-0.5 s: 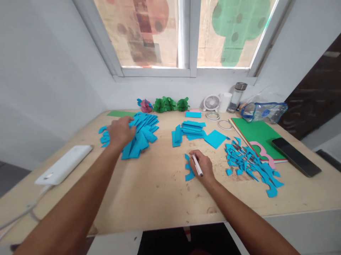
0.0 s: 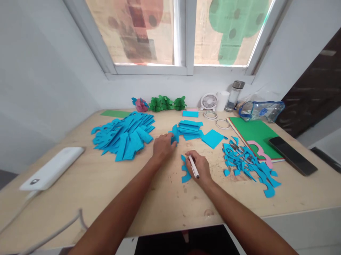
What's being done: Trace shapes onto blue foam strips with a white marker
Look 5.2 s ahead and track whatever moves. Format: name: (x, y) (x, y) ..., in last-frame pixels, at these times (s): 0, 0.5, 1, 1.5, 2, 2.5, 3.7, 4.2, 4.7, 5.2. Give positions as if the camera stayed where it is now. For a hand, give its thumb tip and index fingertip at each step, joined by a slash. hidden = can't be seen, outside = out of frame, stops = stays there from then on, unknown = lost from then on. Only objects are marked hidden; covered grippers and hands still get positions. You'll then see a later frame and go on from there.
white marker: (194, 166) (194, 167) (195, 165) (195, 165) (196, 165) (201, 163) (193, 168) (191, 169) (190, 171) (188, 172)
blue foam strip: (173, 139) (176, 156) (176, 160) (174, 162) (173, 165) (180, 171) (188, 178) (188, 178) stops
blue foam strip: (176, 132) (173, 143) (178, 145) stops
left hand: (175, 142)/(173, 139) (171, 153)/(174, 152) (170, 160)/(179, 156) (168, 161)/(172, 160) (168, 163)/(170, 163) (176, 171)/(180, 164) (181, 176)/(183, 168) (180, 175)/(184, 168) stops

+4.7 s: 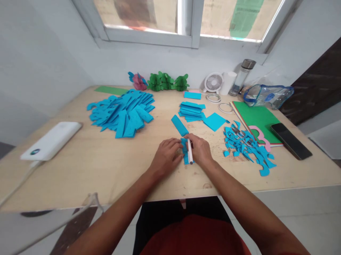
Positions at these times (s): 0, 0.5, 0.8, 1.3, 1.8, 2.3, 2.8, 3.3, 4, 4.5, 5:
white marker: (190, 151) (188, 152) (188, 150) (188, 151) (186, 152) (186, 152) (186, 152) (187, 148) (191, 144) stops

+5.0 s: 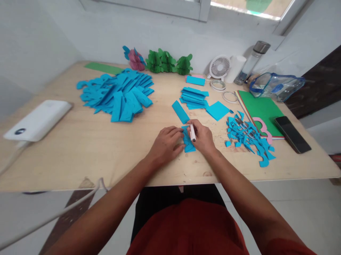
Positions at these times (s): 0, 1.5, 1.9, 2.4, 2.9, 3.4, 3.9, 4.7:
white marker: (192, 132) (195, 132) (198, 140) (193, 144) (192, 144) stops
right hand: (188, 129)/(186, 124) (189, 129)/(187, 125) (192, 135)/(186, 131) (191, 137)/(184, 132) stops

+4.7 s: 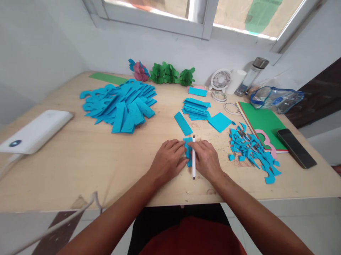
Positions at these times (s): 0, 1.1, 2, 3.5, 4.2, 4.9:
white marker: (193, 158) (194, 157) (194, 157) (203, 138) (202, 139) (200, 139)
right hand: (194, 151)/(186, 147) (193, 152)/(185, 146) (193, 152)/(185, 145) (190, 140)/(188, 140) stops

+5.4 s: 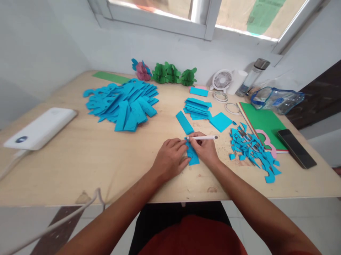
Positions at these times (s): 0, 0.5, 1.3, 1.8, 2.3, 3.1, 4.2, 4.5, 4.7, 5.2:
white marker: (202, 138) (202, 138) (202, 138) (202, 138) (202, 140) (204, 140) (209, 145) (211, 147) (211, 149) (211, 153)
right hand: (190, 139)/(188, 139) (189, 139)/(188, 139) (189, 139)/(188, 139) (190, 139)/(188, 140) (191, 140)/(189, 140) (194, 141)/(192, 141) (196, 145)/(194, 145) (198, 147)/(196, 146) (199, 148)/(196, 147) (198, 151)/(195, 151)

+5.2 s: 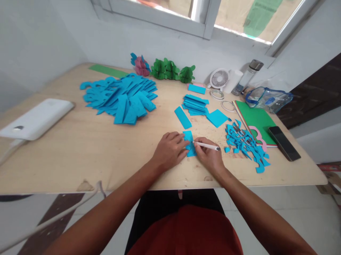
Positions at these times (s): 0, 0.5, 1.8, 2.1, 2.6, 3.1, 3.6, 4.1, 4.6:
white marker: (207, 146) (208, 145) (211, 150) (212, 151) (213, 154) (212, 158) (213, 159) (211, 159) (209, 161)
right hand: (195, 144)/(192, 144) (195, 145)/(193, 145) (199, 148)/(196, 149) (199, 149)/(196, 149) (200, 151)/(197, 151) (201, 154)/(197, 154) (201, 155)/(198, 155) (196, 157)/(193, 157) (194, 159)/(191, 158)

